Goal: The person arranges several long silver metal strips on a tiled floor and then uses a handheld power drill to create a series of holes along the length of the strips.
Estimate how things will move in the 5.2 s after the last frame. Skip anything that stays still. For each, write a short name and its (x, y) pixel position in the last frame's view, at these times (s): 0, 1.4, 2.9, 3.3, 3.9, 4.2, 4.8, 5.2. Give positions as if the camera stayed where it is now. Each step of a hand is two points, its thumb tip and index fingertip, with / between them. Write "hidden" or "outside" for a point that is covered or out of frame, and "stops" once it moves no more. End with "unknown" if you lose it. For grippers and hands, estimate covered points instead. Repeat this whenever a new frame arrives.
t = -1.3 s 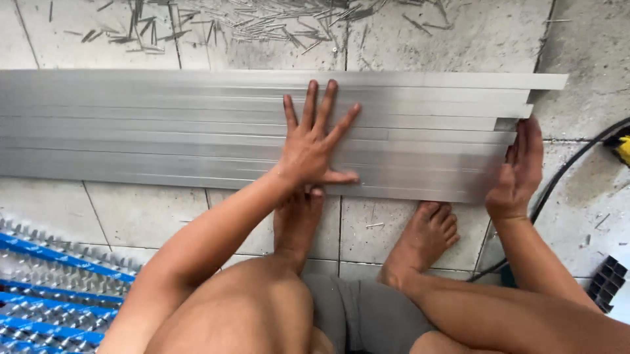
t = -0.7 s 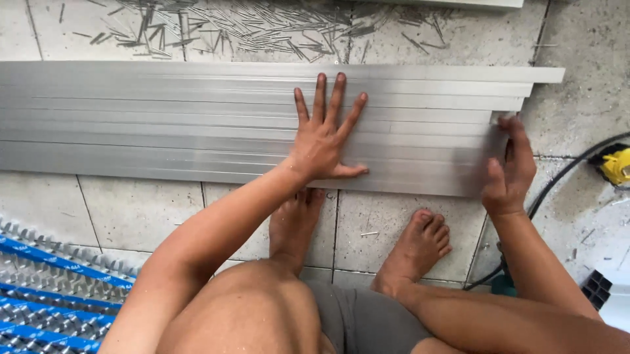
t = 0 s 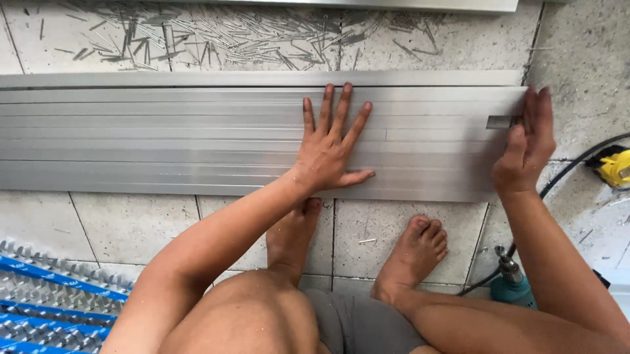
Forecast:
set of long silver metal strips: (266, 135) (270, 134) (255, 136) (248, 133) (261, 143) (286, 144) (292, 138) (327, 119)
left hand: (377, 175)/(370, 105) (358, 165)/(329, 103) (345, 130)/(315, 70) (340, 139)/(313, 69) (325, 106)/(321, 80) (369, 98)/(328, 63) (360, 87)/(329, 75) (338, 97)/(315, 74)
right hand: (520, 128)/(544, 92) (514, 146)/(535, 99) (512, 124)/(535, 79) (437, 166)/(488, 100) (385, 208)/(393, 154) (396, 208)/(403, 154) (395, 200)/(404, 147) (392, 197)/(398, 153)

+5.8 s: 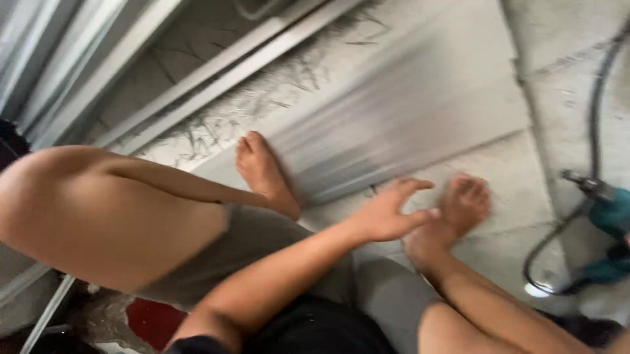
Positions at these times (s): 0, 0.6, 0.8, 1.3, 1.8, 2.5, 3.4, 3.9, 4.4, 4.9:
teal corded power drill: (612, 214) (573, 216) (426, 280) (420, 269) (425, 269) (433, 267) (439, 266) (435, 265) (439, 257) (440, 262)
left hand: (434, 214)/(436, 184) (399, 232)/(410, 240) (393, 191)/(402, 206) (399, 187)/(407, 202) (399, 185)/(400, 197) (398, 182)/(405, 195) (405, 181)/(409, 193) (406, 183)/(406, 192) (403, 171)/(406, 180) (405, 182)/(406, 189)
right hand: (438, 175)/(457, 165) (425, 194)/(455, 185) (417, 330)/(425, 273) (395, 296)/(416, 255) (400, 295)/(420, 254) (402, 292)/(425, 249) (424, 301)/(432, 237) (419, 302)/(430, 235) (423, 286)/(436, 226) (416, 297)/(437, 238)

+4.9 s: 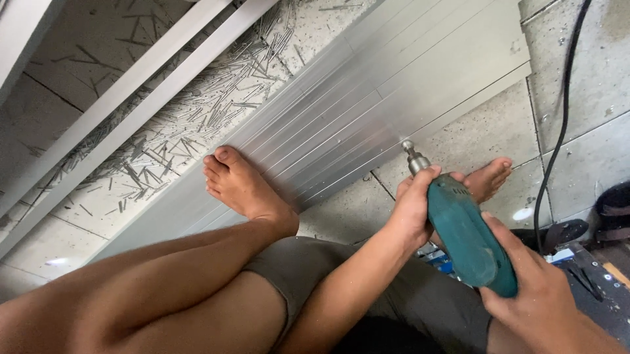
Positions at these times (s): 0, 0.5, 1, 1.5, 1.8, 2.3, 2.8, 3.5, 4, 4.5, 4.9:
teal corded power drill: (464, 227) (469, 231) (463, 224) (459, 221) (458, 222) (452, 218) (453, 211) (457, 226) (453, 219) (447, 214) (452, 211)
left hand: (440, 167)/(442, 173) (445, 167)/(444, 178) (437, 158)/(440, 171) (436, 157)/(437, 169) (434, 158)/(435, 166) (428, 155)/(433, 159) (428, 147)/(434, 159) (435, 161)/(437, 177) (426, 153)/(428, 170) (419, 148)/(426, 164) (420, 145)/(425, 155)
right hand: (480, 284)/(492, 220) (484, 285)/(499, 228) (479, 281)/(494, 220) (479, 278)/(491, 214) (480, 279)/(487, 210) (485, 283)/(477, 207) (471, 264)/(478, 199) (472, 280)/(489, 221) (471, 274)/(481, 211) (472, 276)/(480, 201) (478, 274)/(482, 196)

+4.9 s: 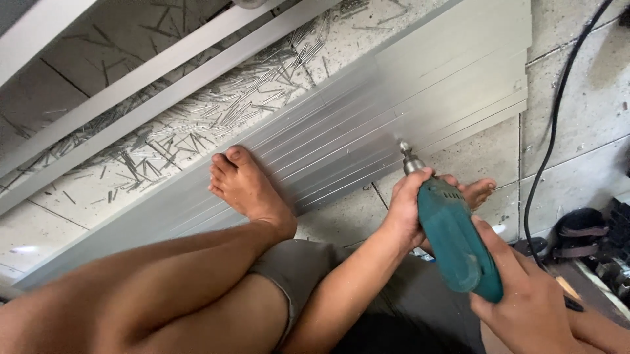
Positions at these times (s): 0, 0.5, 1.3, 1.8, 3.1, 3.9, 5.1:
teal corded power drill: (453, 230) (452, 230) (456, 220) (457, 231) (450, 225) (445, 216) (454, 226)
left hand: (430, 168)/(433, 176) (431, 170)/(434, 173) (431, 158)/(434, 167) (437, 169)/(437, 181) (428, 161)/(436, 172) (421, 157)/(427, 161) (426, 159)/(429, 167)
right hand: (470, 288)/(480, 219) (478, 291)/(479, 219) (472, 268)/(477, 205) (462, 277)/(485, 224) (473, 288)/(479, 215) (480, 284)/(468, 203) (471, 278)/(481, 219)

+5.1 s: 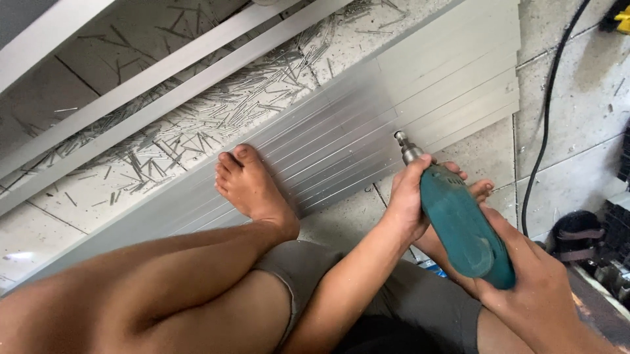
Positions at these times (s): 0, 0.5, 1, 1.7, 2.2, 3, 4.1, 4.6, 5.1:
teal corded power drill: (460, 218) (453, 211) (453, 204) (452, 205) (452, 204) (457, 198) (459, 206) (466, 208) (455, 205)
left hand: (430, 154)/(433, 162) (426, 146)/(430, 155) (419, 142)/(429, 151) (420, 142)/(430, 148) (420, 142)/(430, 148) (421, 140)/(430, 149) (431, 142)/(434, 150) (436, 145)/(438, 155) (426, 142)/(432, 153)
right hand: (479, 269)/(486, 209) (467, 263)/(477, 200) (485, 261)/(477, 179) (482, 263)/(476, 186) (487, 266)/(476, 186) (487, 254)/(481, 171) (468, 246)/(484, 187) (485, 259)/(496, 196) (472, 252)/(480, 192)

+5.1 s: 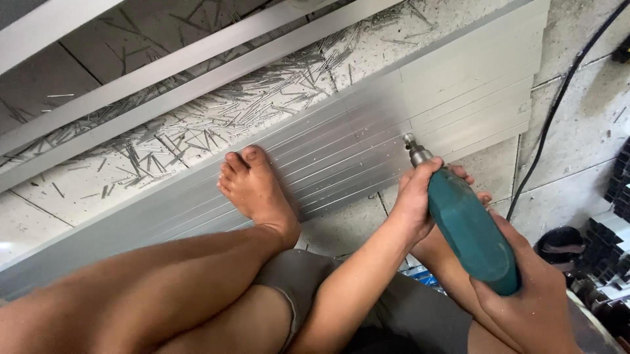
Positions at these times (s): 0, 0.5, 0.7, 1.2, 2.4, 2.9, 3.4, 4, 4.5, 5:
teal corded power drill: (467, 222) (470, 228) (474, 226) (477, 215) (473, 209) (460, 207) (472, 205) (477, 207) (483, 215) (477, 207)
left hand: (442, 157)/(446, 168) (447, 163)/(463, 178) (452, 157)/(455, 173) (448, 147)/(451, 158) (438, 146)/(447, 151) (430, 146)/(441, 151) (440, 143)/(446, 149) (446, 144)/(454, 150) (451, 148)/(459, 156) (444, 144)/(451, 152)
right hand: (482, 271)/(494, 212) (484, 273)/(498, 224) (488, 268)/(506, 219) (492, 265)/(508, 202) (500, 270)/(504, 189) (497, 277)/(490, 187) (490, 258)/(500, 189) (487, 256)/(510, 195) (497, 272)/(518, 207) (489, 263)/(510, 201)

